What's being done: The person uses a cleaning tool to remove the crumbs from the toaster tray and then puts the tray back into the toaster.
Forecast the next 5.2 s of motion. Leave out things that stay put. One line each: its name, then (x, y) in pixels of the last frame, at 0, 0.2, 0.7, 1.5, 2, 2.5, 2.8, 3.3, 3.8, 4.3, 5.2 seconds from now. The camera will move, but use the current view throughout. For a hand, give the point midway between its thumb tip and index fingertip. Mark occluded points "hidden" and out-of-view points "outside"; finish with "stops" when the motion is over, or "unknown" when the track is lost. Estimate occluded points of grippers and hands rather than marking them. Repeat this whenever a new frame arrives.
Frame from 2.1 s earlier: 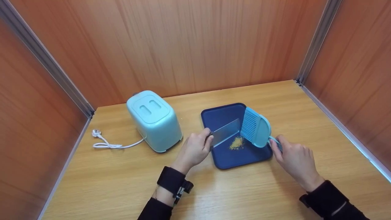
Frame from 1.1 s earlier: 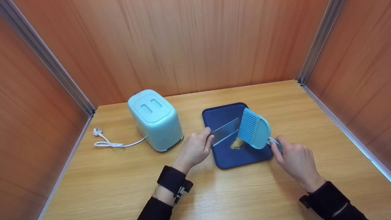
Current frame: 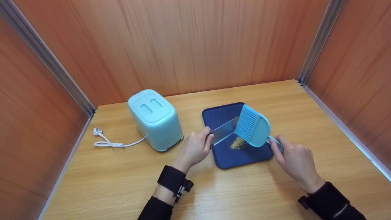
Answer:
light blue hand brush: (256, 128) (261, 122) (257, 127) (258, 127) (250, 130) (251, 129) (256, 128) (258, 120) (256, 125) (255, 126) (251, 128)

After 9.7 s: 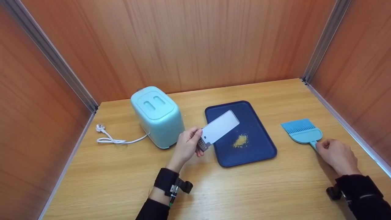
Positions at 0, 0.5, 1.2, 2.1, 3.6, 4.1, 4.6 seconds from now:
metal toaster crumb tray: (219, 128) (218, 127) (205, 120) (202, 124) (198, 152) (191, 156) (187, 155)
left hand: (201, 133) (201, 132) (195, 134) (205, 141) (167, 109) (168, 112) (168, 112)
right hand: (318, 148) (318, 147) (269, 134) (212, 145) (211, 161) (203, 166) (198, 165)

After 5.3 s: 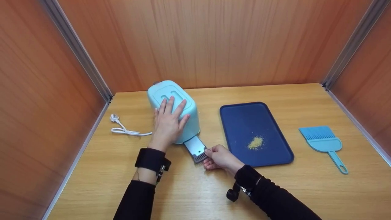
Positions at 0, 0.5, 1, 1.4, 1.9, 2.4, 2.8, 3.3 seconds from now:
right hand: (201, 155) (200, 146) (198, 143) (196, 142) (195, 142) (190, 146) stops

